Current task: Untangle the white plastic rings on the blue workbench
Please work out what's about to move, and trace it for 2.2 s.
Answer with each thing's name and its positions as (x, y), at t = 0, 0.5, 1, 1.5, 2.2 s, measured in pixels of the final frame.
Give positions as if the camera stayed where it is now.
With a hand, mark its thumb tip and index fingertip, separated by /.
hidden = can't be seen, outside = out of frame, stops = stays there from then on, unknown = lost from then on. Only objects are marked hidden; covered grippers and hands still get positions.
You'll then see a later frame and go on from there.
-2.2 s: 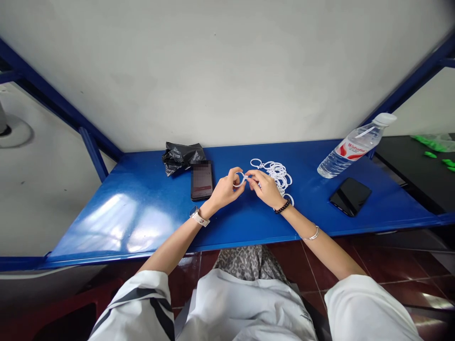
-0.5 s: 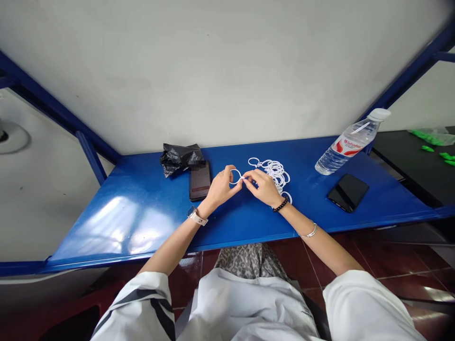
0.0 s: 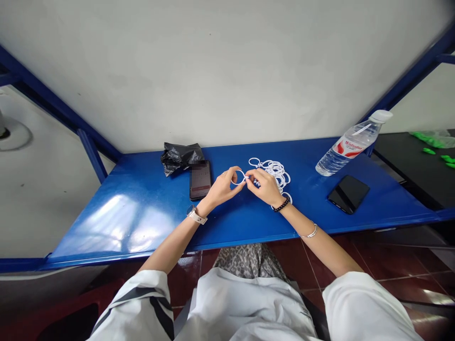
white plastic ring: (238, 177) (239, 178) (231, 175) (227, 176) hidden
white plastic ring: hidden hidden hidden (268, 168) (245, 173)
left hand: (243, 181)/(241, 172) (245, 183)/(239, 175) (234, 178)/(230, 172) (228, 175)/(228, 164) (241, 175)/(242, 174)
right hand: (247, 178)/(244, 178) (247, 178)/(245, 181) (258, 170)/(253, 168) (267, 167)/(264, 170) (250, 173)/(248, 177)

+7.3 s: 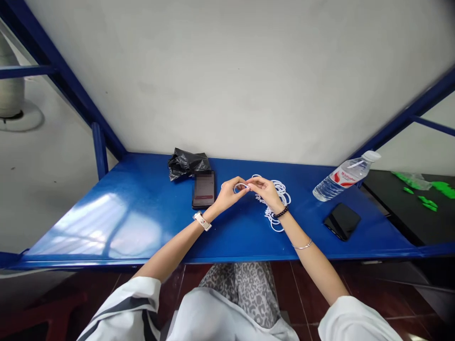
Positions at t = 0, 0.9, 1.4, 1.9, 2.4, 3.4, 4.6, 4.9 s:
left hand: (251, 187)/(247, 187) (251, 195)/(245, 181) (251, 195)/(246, 179) (247, 192)/(248, 173) (248, 190)/(248, 174) (238, 176)/(240, 177) (239, 177)/(242, 183) (240, 176)/(240, 186)
right hand: (248, 185)/(247, 183) (247, 188)/(245, 184) (248, 186)/(244, 186) (248, 185)/(247, 187) (245, 187)/(245, 187) (238, 183)/(240, 183) (235, 188)/(239, 187) (235, 188)/(239, 188)

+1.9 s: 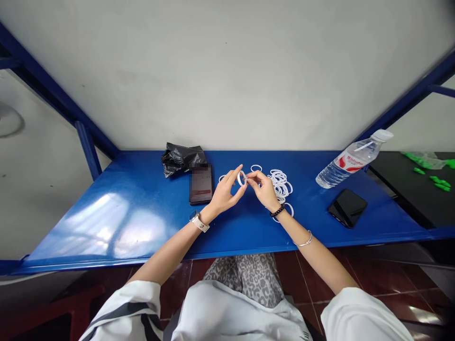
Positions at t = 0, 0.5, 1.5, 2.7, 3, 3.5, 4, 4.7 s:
white plastic ring: (242, 178) (242, 177) (235, 175) (237, 178) (236, 178) (237, 175) (234, 177) (225, 183)
left hand: (245, 185)/(245, 165) (246, 183)/(245, 165) (235, 168)/(238, 169) (237, 169)/(240, 175) (237, 168)/(238, 179) (239, 170)/(240, 174) (239, 170)/(233, 181) (226, 168)/(229, 181)
right hand: (245, 177)/(245, 180) (243, 179)/(244, 179) (236, 175)/(239, 175) (233, 181)/(238, 180) (233, 181)/(237, 180) (234, 179)/(239, 180) (238, 177)/(240, 180) (228, 191)/(232, 189)

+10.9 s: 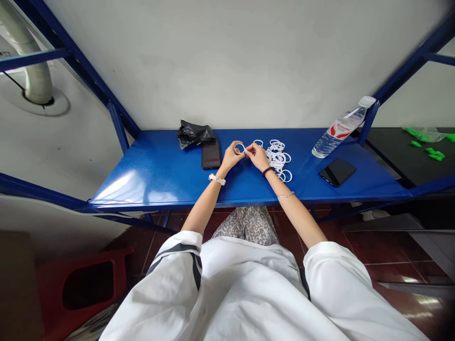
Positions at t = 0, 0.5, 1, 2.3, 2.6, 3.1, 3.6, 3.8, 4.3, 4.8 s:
white plastic ring: (258, 144) (258, 144) (258, 144) (258, 144) (258, 144) (259, 142) (259, 145) (258, 145) (257, 148) (247, 151)
left hand: (245, 154)/(243, 145) (245, 154)/(243, 147) (246, 153)/(244, 147) (241, 153)/(241, 143) (240, 153)/(244, 149) (241, 155)/(245, 156) stops
right hand: (243, 150)/(246, 151) (244, 149)/(247, 152) (245, 148)/(248, 152) (254, 149)/(249, 143) (253, 153)/(250, 147) (255, 152)/(254, 145) (255, 152)/(253, 146) (255, 150)/(253, 148) (255, 152)/(252, 151) (246, 153)/(243, 154)

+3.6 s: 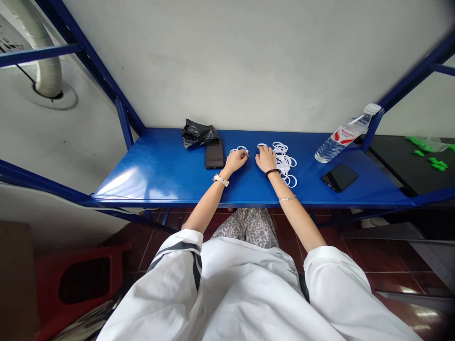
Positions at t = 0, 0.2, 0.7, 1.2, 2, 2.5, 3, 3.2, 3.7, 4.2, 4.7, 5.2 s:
white plastic ring: (262, 147) (262, 148) (261, 150) (250, 153) (247, 154) (245, 154) (244, 153) stops
left hand: (244, 157)/(248, 159) (244, 157)/(248, 159) (245, 157)/(248, 159) (247, 150)/(247, 157) (245, 146)/(244, 155) (245, 141)/(240, 154) (245, 143)/(241, 147) (246, 144)/(242, 148) (247, 147)/(245, 149) stops
right hand: (258, 154)/(257, 148) (259, 152)/(256, 150) (258, 154)/(256, 153) (249, 155)/(246, 156) (249, 155)/(244, 154) (246, 157)/(245, 160) (246, 155)/(246, 160) (245, 156)/(247, 161) (245, 156)/(248, 162) (245, 154)/(247, 161) (247, 151)/(247, 158) (247, 150)/(249, 160)

